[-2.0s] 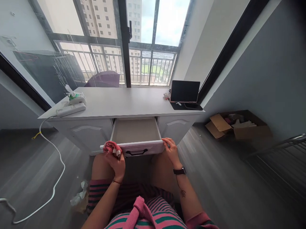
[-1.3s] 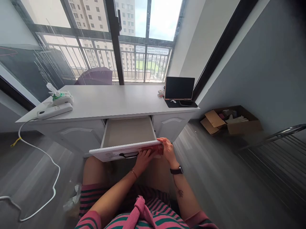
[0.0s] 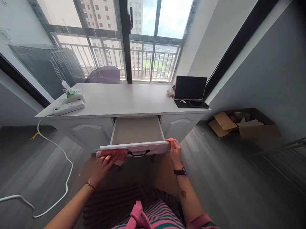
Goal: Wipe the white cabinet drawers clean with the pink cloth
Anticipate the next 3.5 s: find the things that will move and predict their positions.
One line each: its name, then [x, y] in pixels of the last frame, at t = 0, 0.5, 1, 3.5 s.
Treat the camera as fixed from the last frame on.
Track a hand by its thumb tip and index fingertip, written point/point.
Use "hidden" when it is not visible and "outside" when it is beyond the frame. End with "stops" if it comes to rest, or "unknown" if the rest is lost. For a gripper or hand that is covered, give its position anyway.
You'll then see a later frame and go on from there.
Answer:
pink cloth: [114, 155] [152, 151] [133, 153] [131, 169]
white drawer with black handle: [137, 148] [135, 148] [135, 146] [137, 124]
left hand: [108, 161]/[119, 156] [146, 156]/[154, 151] [127, 158]/[136, 153] [129, 177]/[127, 168]
right hand: [173, 141]/[165, 141] [173, 140]/[166, 141] [172, 140]/[165, 141] [131, 181]/[132, 167]

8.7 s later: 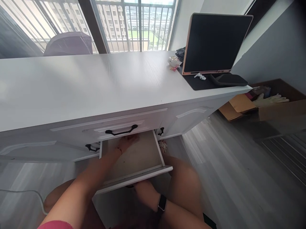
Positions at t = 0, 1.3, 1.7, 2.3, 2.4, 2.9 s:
pink cloth: hidden hidden [122, 161] [112, 174] [92, 174] outside
white drawer with black handle: [133, 179] [131, 181] [134, 178] [131, 185] [132, 187] [129, 175]
right hand: [137, 188]/[132, 184] [136, 189]/[131, 183] [136, 189]/[133, 185] [141, 192]/[138, 186] [150, 185]/[148, 176] [152, 164]/[152, 161]

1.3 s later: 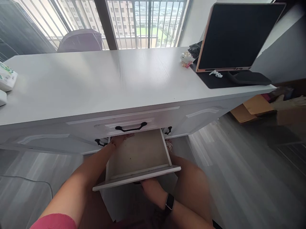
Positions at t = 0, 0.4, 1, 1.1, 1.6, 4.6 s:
pink cloth: hidden [129, 157] [120, 169] [102, 167] [104, 222] [139, 163]
white drawer with black handle: [138, 177] [141, 174] [138, 181] [139, 183] [136, 172] [137, 159]
right hand: [142, 185]/[137, 179] [142, 186]/[139, 181] [148, 189]/[144, 183] [158, 183]/[155, 174] [160, 163]/[159, 159] [165, 150]/[161, 153]

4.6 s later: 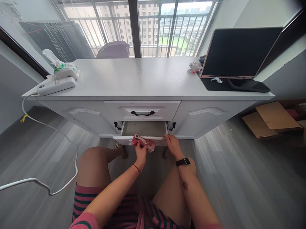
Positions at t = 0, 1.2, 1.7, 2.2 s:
pink cloth: [144, 142] [102, 162] [112, 169] [117, 191]
white drawer with black handle: [142, 138] hidden [142, 128] [142, 128]
left hand: [147, 142]/[145, 144] [95, 166]/[102, 166] [108, 167]/[110, 154] [111, 198]/[111, 170]

